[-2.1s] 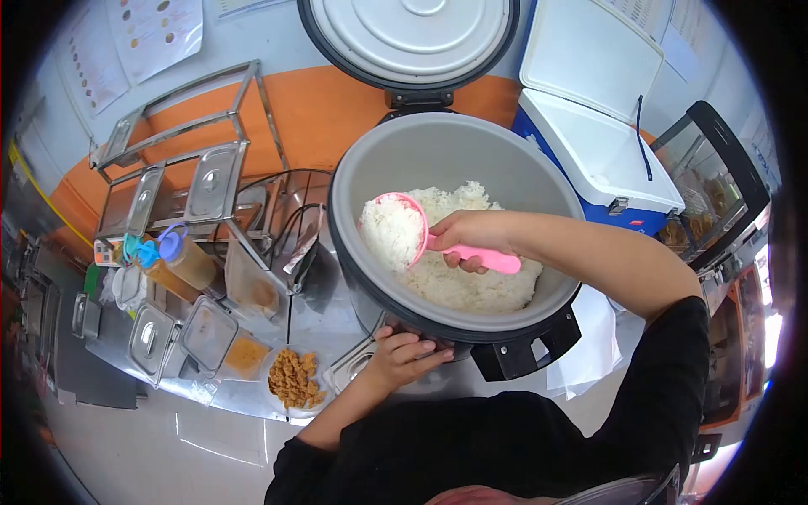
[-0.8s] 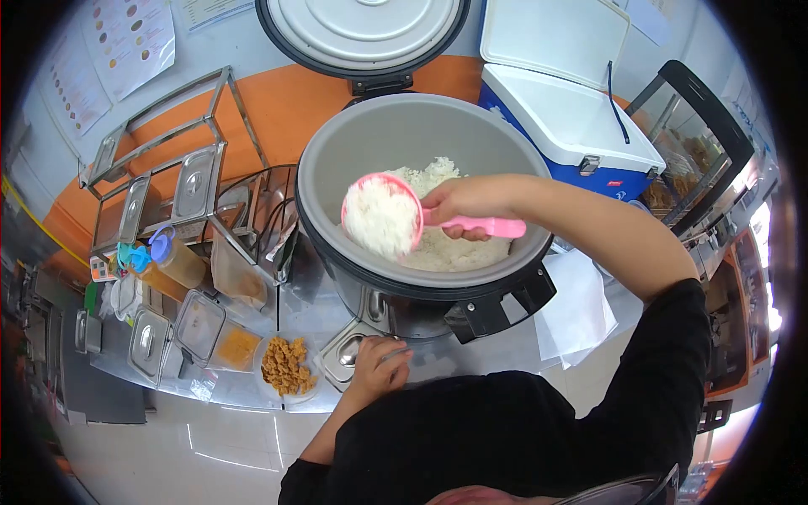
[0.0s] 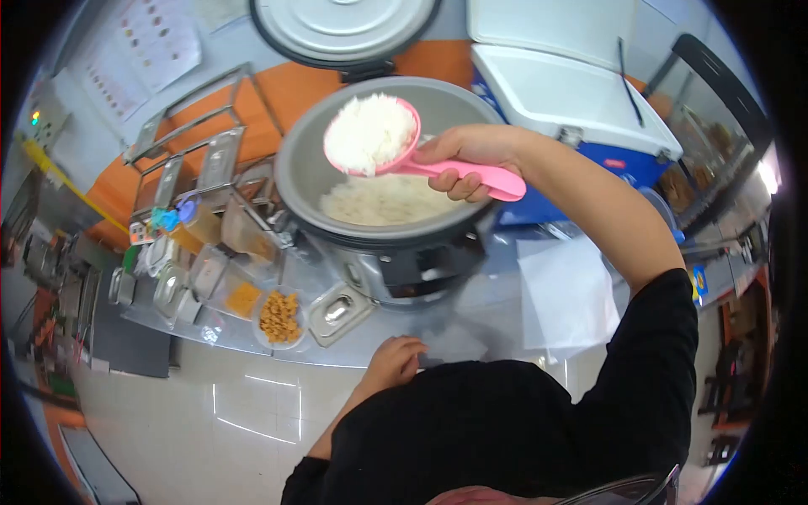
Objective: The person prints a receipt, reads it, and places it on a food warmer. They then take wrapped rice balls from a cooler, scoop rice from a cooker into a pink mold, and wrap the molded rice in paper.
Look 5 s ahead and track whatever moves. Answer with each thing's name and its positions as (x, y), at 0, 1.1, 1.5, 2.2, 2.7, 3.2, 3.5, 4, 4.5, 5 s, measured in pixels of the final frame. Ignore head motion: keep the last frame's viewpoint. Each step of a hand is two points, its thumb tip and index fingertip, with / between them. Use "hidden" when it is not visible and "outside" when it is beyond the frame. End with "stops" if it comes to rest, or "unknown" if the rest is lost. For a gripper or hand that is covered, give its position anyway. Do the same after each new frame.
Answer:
pink rice mold scoop: (404, 154) (600, 302) (606, 300) (619, 296) (629, 300) (601, 299) (600, 306) (571, 280) (541, 286) (539, 285)
molded portion of white rice: (370, 133) (591, 290) (602, 291) (620, 285) (631, 289) (596, 288) (595, 296) (554, 283) hidden hidden
white wrapping paper sheet: (566, 293) (553, 286) (550, 289) (547, 287) (553, 294) (540, 293) (537, 294) (531, 300) stops
left hand: (415, 356)/(424, 347) (552, 322)/(559, 299) (540, 345)/(535, 342) (523, 302)/(521, 267) (545, 334)/(566, 308) (558, 318)/(568, 290) (537, 294)/(544, 271) (509, 263)/(514, 243) (507, 268)/(519, 247) (509, 275)/(523, 254)
right hand: (416, 155)/(416, 171) (593, 311)/(588, 313) (597, 311)/(590, 312) (611, 306)/(605, 305) (621, 309)/(615, 307) (590, 309)/(582, 309) (590, 317)/(584, 317) (575, 297)/(578, 279) (565, 312)/(544, 291) (563, 306)/(551, 281)

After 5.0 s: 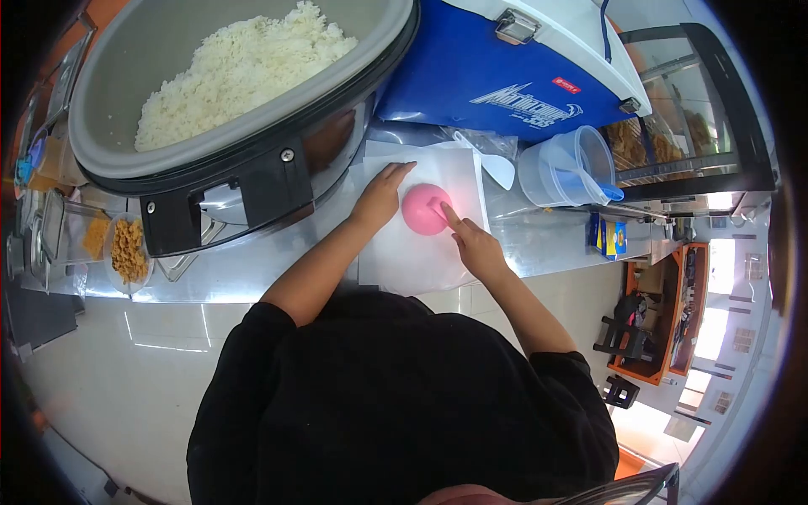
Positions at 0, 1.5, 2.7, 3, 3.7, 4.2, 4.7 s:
pink rice mold scoop: (428, 211) (427, 211) (492, 218) (526, 226) (521, 213) stops
molded portion of white rice: hidden hidden (420, 205) (419, 202) (436, 210) stops
left hand: (391, 188)/(413, 164) (387, 186)/(408, 161) (384, 183)/(404, 162) (428, 272)/(433, 237) (448, 261)/(450, 256) (436, 244)/(444, 236) (375, 274)/(389, 266)
right hand: (458, 238)/(446, 205) (454, 223)/(443, 193) (492, 238)/(509, 220) (527, 236)/(533, 221) (486, 237)/(481, 216) (483, 246)/(491, 226) (471, 264)/(472, 259)

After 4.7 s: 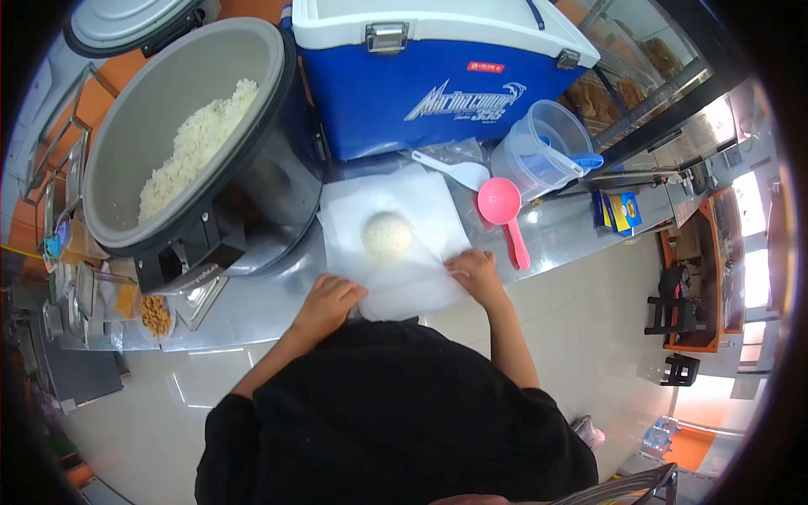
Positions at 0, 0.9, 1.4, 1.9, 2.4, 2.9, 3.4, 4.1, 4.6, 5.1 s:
white wrapping paper sheet: (389, 235) (392, 236) (404, 221) (394, 222) (399, 230) (390, 236) stops
left hand: (352, 301)/(362, 291) (330, 241)/(324, 230) (360, 216)/(365, 188) (380, 195)/(379, 178) (380, 232)/(381, 229) (354, 241)/(366, 232) (355, 252)/(366, 240) (365, 245)/(363, 224) (366, 243)/(366, 241) (362, 254)/(360, 252)
right hand: (455, 276)/(455, 271) (449, 253)/(450, 251) (389, 273)/(383, 242) (385, 261)/(383, 236) (417, 239)/(413, 206) (427, 247)/(422, 233) (430, 256)/(421, 246) (421, 249)/(427, 227) (423, 257)/(423, 251) (416, 248)/(416, 240)

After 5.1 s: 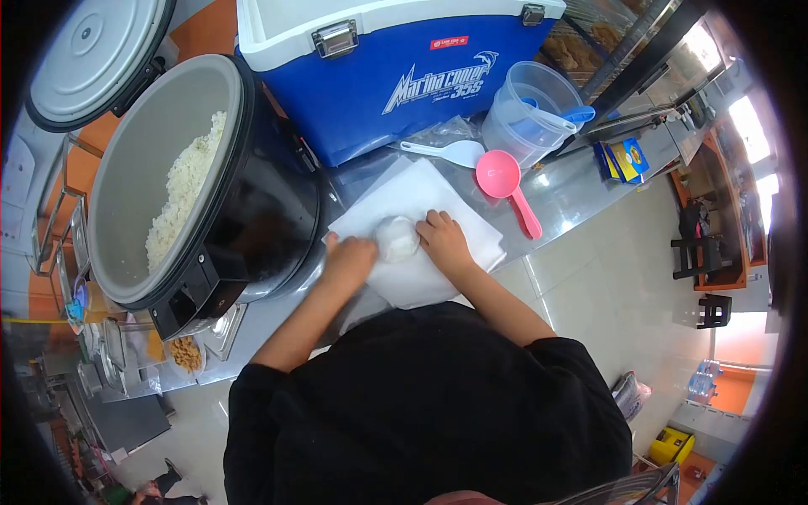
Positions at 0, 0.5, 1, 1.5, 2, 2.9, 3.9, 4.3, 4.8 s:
pink rice mold scoop: (504, 184) (504, 184) (504, 184) (504, 184) (504, 184) (500, 180) (195, 151) (237, 181) (168, 223)
molded portion of white rice: (396, 237) (400, 231) (395, 234) (382, 248) (426, 227) (550, 192) stops
white wrapping paper sheet: (396, 237) (400, 231) (395, 234) (382, 248) (426, 227) (550, 192) stops
left hand: (370, 256)/(367, 254) (379, 252)/(375, 236) (391, 257)/(374, 206) (374, 255)/(374, 226) (417, 250)/(402, 203) (537, 336)/(540, 312) (194, 356)/(188, 347) (185, 345)/(182, 343) (186, 343)/(182, 343)
right hand: (423, 239)/(420, 231) (425, 226)/(426, 218) (417, 220)/(421, 211) (395, 240)/(390, 233) (423, 237)/(432, 207) (518, 199)/(524, 179) (184, 123)/(175, 119) (221, 163)/(223, 165) (153, 195)/(144, 191)

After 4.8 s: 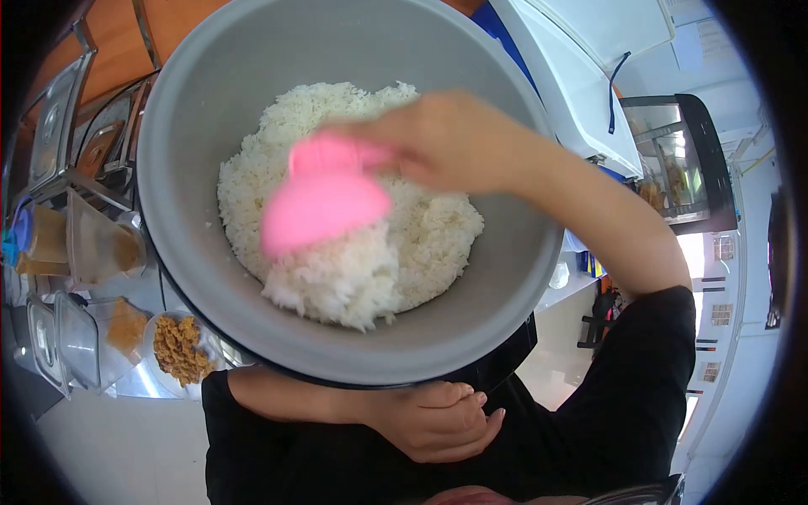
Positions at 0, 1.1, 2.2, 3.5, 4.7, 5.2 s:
pink rice mold scoop: (328, 199) (395, 181) (339, 232) (347, 191) (344, 201) (347, 275)
left hand: (468, 410)/(491, 412) (461, 422)/(482, 413) (432, 417)/(450, 410) (442, 410)/(458, 412) (323, 339)/(323, 308) (316, 344)/(316, 309)
right hand: (382, 160)/(338, 131) (421, 145)/(382, 151) (388, 224)/(371, 198) (374, 211)/(351, 180) (394, 194)/(369, 174) (407, 272)/(384, 231)

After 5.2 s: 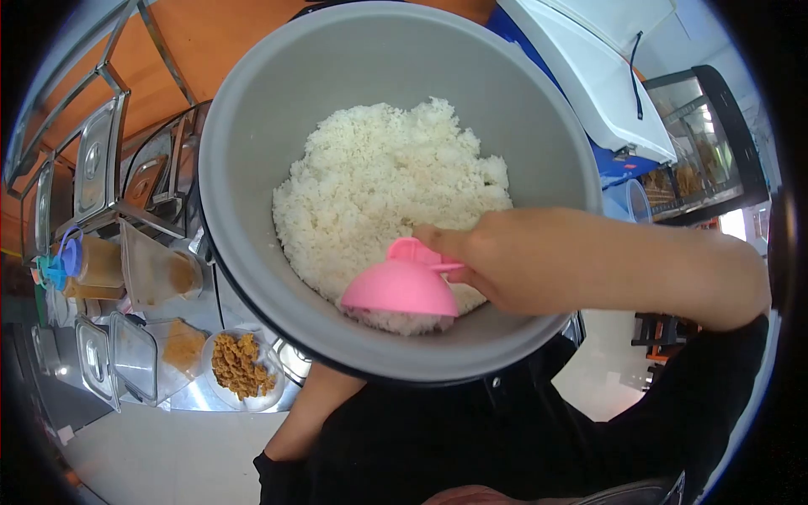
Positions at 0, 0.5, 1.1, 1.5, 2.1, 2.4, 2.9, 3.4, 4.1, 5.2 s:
pink rice mold scoop: (401, 283) (389, 277) (397, 244) (639, 193) (639, 279) (639, 289) (597, 302) (586, 303) (579, 305) (580, 288)
white wrapping paper sheet: hidden hidden (527, 279) (527, 279) (527, 279) (535, 281) (534, 276) (524, 276) (553, 281) (540, 275)
left hand: (374, 353)/(373, 320) (394, 345)/(308, 309) (401, 351)/(314, 339) (400, 376)/(381, 382) (518, 312)/(492, 296) (540, 310)/(533, 291) (558, 300)/(560, 292) (545, 290)/(548, 286) (582, 299)/(592, 287) (556, 293)/(546, 286)
right hand: (456, 277)/(433, 241) (441, 280)/(417, 230) (420, 254)/(389, 237) (643, 208)/(613, 225) (639, 292)/(633, 291) (638, 298)/(633, 300) (598, 312)/(593, 311) (589, 312)/(583, 312) (581, 316)/(573, 311) (581, 297)/(573, 299)

